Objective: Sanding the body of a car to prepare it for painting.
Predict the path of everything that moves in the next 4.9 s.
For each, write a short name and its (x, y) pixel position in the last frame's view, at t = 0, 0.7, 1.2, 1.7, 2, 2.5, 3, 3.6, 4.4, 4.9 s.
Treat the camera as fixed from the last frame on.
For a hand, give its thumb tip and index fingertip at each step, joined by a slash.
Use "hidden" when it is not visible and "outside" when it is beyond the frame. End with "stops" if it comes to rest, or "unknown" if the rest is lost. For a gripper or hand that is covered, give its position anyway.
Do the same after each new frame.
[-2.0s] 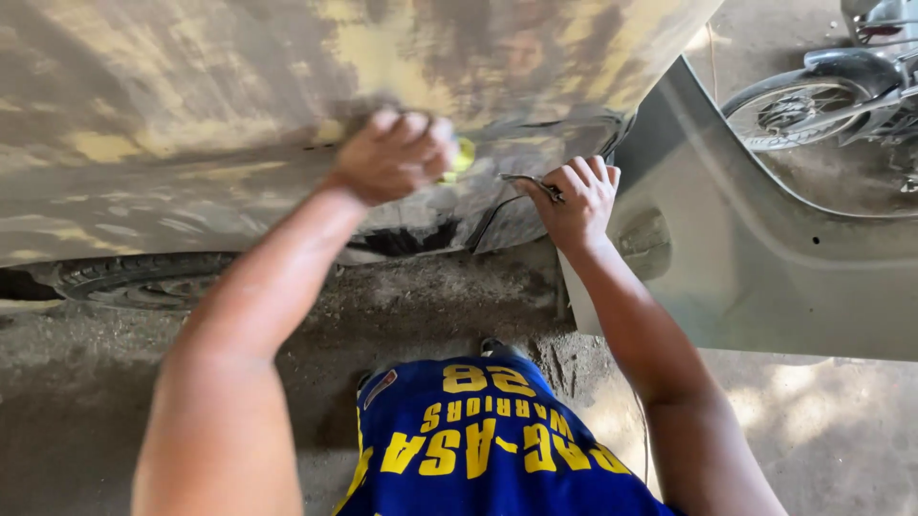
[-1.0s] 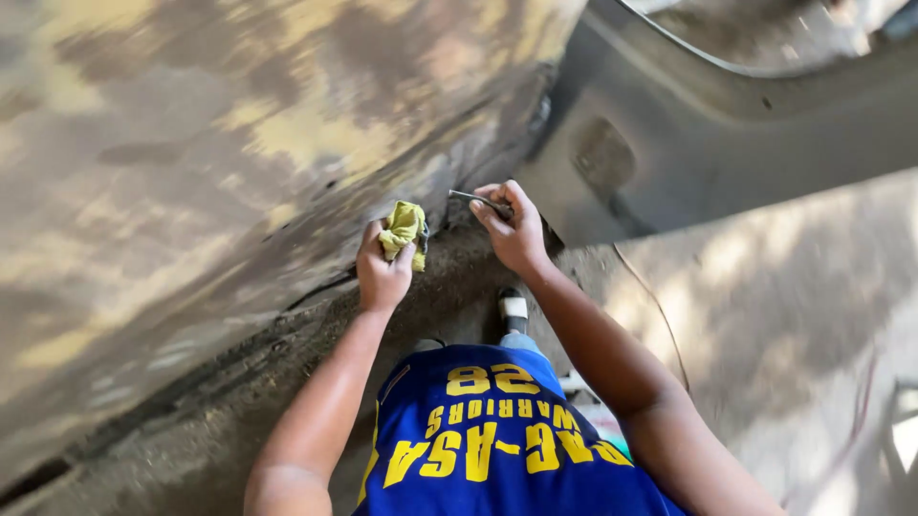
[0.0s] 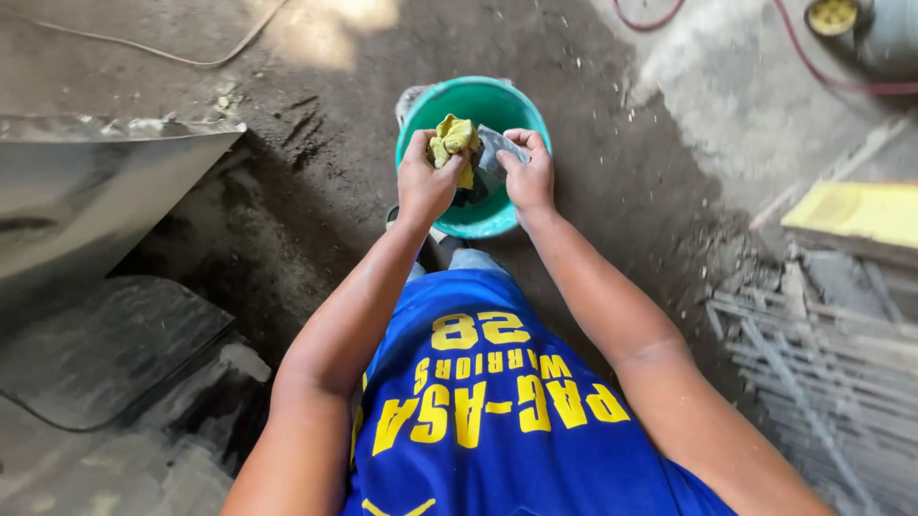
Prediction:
yellow and gray rag: (455, 143) (482, 90) (457, 131) (433, 172) (424, 179) (425, 177) (454, 170) (449, 157) (489, 189) (470, 144)
dark gray folded sandpaper: (498, 152) hidden hidden hidden hidden hidden (471, 184) (491, 175) (461, 175) (457, 159)
left hand: (463, 151)/(439, 135) (466, 129)/(444, 108) (455, 151)/(439, 143) (434, 174)/(430, 174) (429, 181)/(430, 184) (432, 182)/(430, 182) (452, 165)/(442, 159) (461, 160)/(444, 149) (462, 177)/(458, 170) (466, 164)/(475, 160)
right hand: (497, 151)/(504, 136) (478, 125)/(491, 98) (457, 156)/(477, 136) (468, 179)/(463, 156) (464, 183)/(476, 167) (473, 192)/(478, 191) (463, 186)/(455, 181) (492, 187)/(487, 180) (502, 196)/(504, 182) (460, 143)/(470, 141)

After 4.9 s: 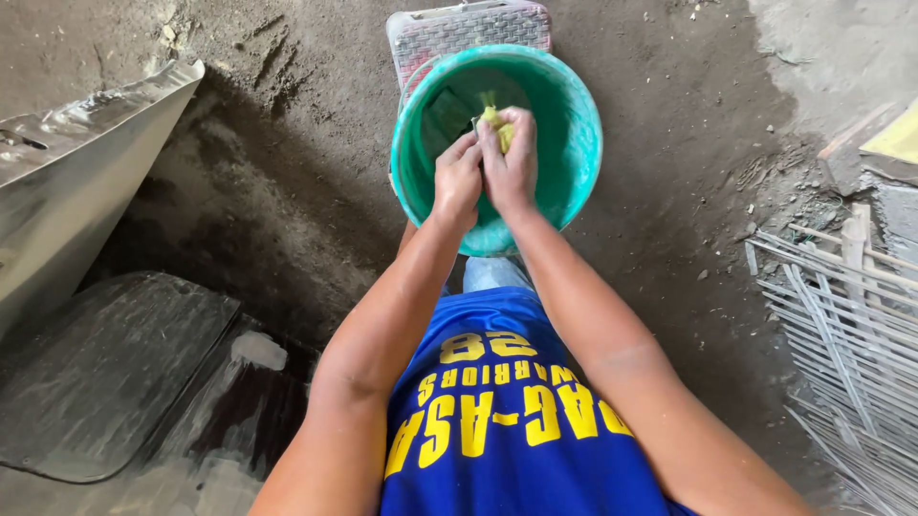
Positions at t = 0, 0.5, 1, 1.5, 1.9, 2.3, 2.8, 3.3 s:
yellow and gray rag: (495, 128) (535, 115) (563, 108) (463, 108) outside hidden outside outside
dark gray folded sandpaper: (472, 129) (497, 132) (512, 107) (326, 91) outside outside outside outside
left hand: (485, 140)/(498, 131) (477, 122)/(489, 105) (494, 96)/(491, 87) (330, 109)/(318, 78) outside outside outside outside
right hand: (481, 127)/(496, 120) (555, 73)/(507, 84) (581, 73)/(566, 67) (439, 95)/(435, 58) unknown

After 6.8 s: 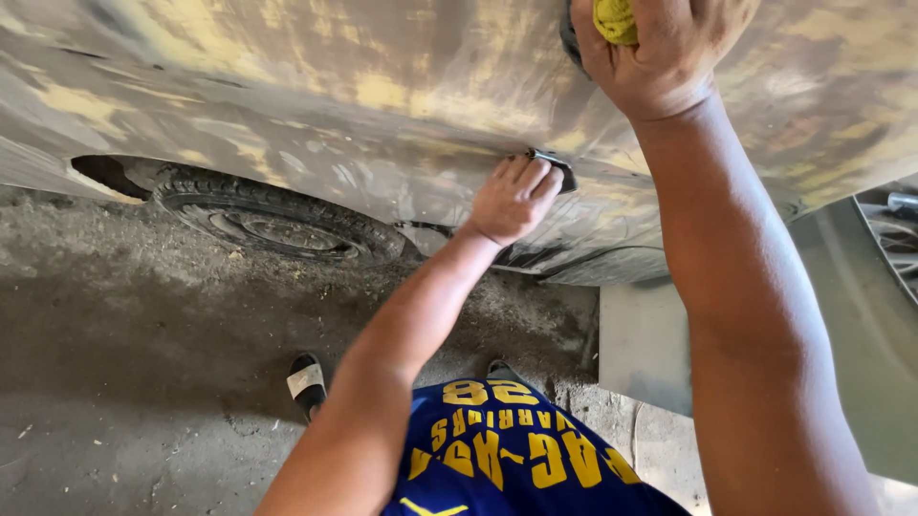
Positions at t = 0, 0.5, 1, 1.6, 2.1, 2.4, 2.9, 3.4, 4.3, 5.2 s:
yellow and gray rag: hidden (629, 26) (624, 28) (628, 20) (626, 20) (637, 23) (624, 23) (622, 24) (631, 32) (602, 34)
dark gray folded sandpaper: (552, 171) (487, 160) (449, 151) (476, 158) (435, 147) (440, 148) (533, 180) (568, 179) (375, 131) (569, 179)
left hand: (556, 172)/(553, 172) (508, 160)/(504, 158) (465, 152)/(468, 156) (495, 160)/(490, 165) (456, 154)/(450, 148) (458, 152)/(459, 158) (544, 194)/(547, 187) (565, 191)/(575, 186) (415, 140)/(412, 136) (561, 186)/(567, 181)

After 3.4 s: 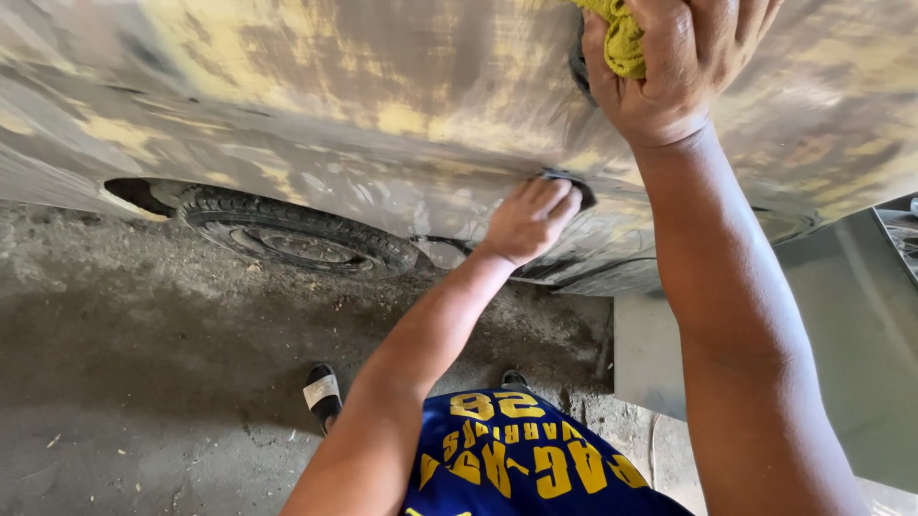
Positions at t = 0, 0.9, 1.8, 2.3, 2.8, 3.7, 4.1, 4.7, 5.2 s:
yellow and gray rag: (617, 39) (627, 46) (599, 48) (603, 46) (539, 71) (487, 116) (511, 123) (508, 118) (419, 92)
dark gray folded sandpaper: (569, 188) (378, 144) (571, 188) (338, 142) (313, 128) (491, 183) (500, 199) (517, 199) (492, 198)
left hand: (567, 200)/(577, 194) (417, 152)/(415, 148) (563, 195)/(569, 190) (365, 140)/(361, 141) (368, 137)/(361, 133) (487, 197)/(491, 195) (480, 203)/(483, 197) (504, 209)/(512, 205) (480, 198)/(482, 190)
right hand: (611, 18)/outside (620, 25)/outside (593, 30)/outside (581, 22)/outside (531, 73)/(534, 48) (483, 122)/(477, 100) (502, 116)/(500, 105) (498, 113)/(497, 102) (417, 99)/(406, 76)

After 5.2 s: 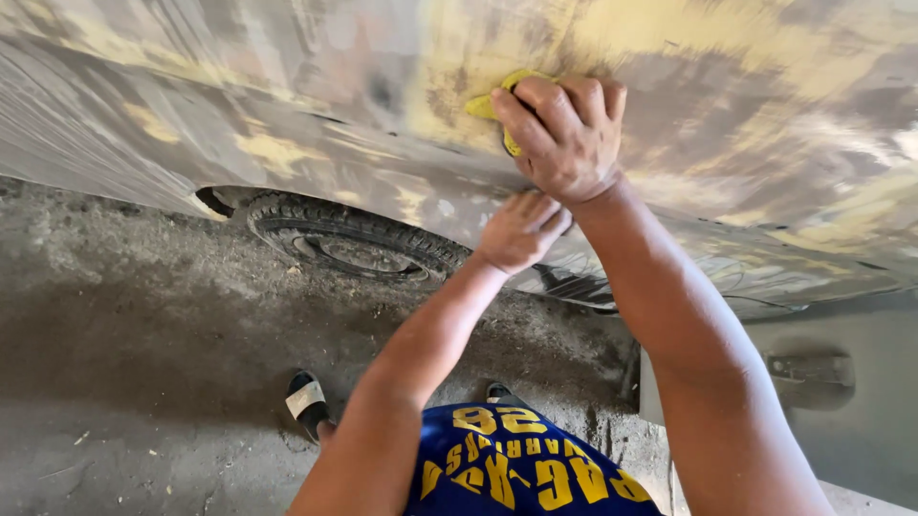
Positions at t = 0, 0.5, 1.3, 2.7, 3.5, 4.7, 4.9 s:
yellow and gray rag: (509, 110) (610, 124) (610, 117) (614, 121) (605, 129) stops
dark gray folded sandpaper: (554, 212) (488, 179) (528, 193) (377, 149) (596, 227) (508, 199) (531, 201)
left hand: (541, 211)/(544, 204) (511, 180)/(512, 183) (529, 192)/(527, 199) (406, 156)/(409, 156) (583, 226)/(584, 222) (522, 201)/(518, 213) (533, 209)/(519, 218)
right hand: (504, 116)/(500, 95) (608, 118)/(610, 108) (606, 112)/(607, 102) (610, 110)/(611, 100) (591, 134)/(595, 118) (589, 126)/(595, 120) (595, 126)/(596, 118)

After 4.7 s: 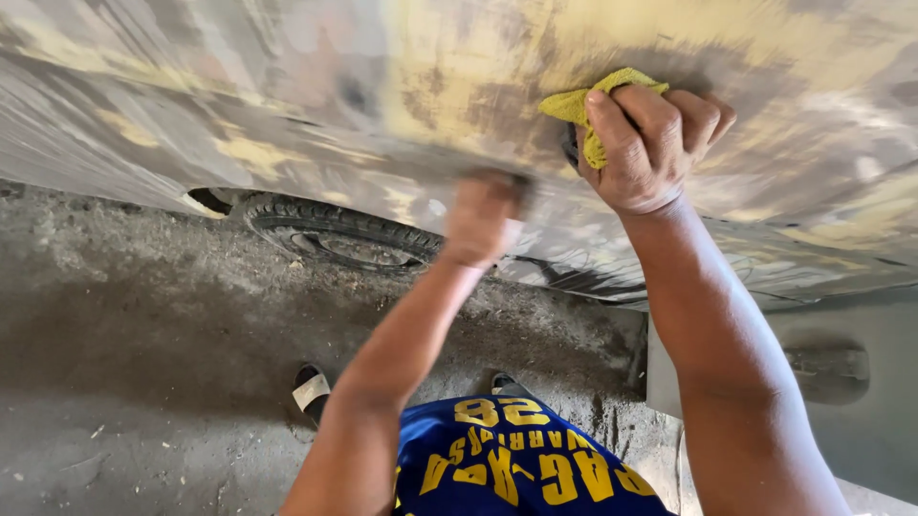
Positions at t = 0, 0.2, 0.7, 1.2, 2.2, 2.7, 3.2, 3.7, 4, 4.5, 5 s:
yellow and gray rag: (592, 113) (593, 113) (477, 81) (470, 162) (679, 193) (675, 199) (676, 198) (669, 199) (653, 195) stops
dark gray folded sandpaper: (505, 189) (528, 190) (502, 190) (403, 187) (566, 171) (471, 136) (441, 139) (417, 124) (562, 161) (410, 128) (463, 135)
left hand: (519, 190)/(515, 203) (530, 198)/(516, 208) (499, 192)/(493, 183) (409, 191)/(406, 187) (579, 178)/(578, 172) (501, 139)/(499, 139) (471, 139)/(468, 139) (445, 139)/(446, 134) (562, 169)/(564, 165) (440, 134)/(442, 132) (478, 142)/(479, 146)
right hand: (583, 109)/(589, 102) (590, 109)/(589, 100) (485, 83)/(462, 64) (500, 171)/(467, 173) (664, 204)/(656, 197) (678, 208)/(666, 196) (671, 207)/(663, 193) (670, 205)/(664, 190) (651, 199)/(652, 183) stops

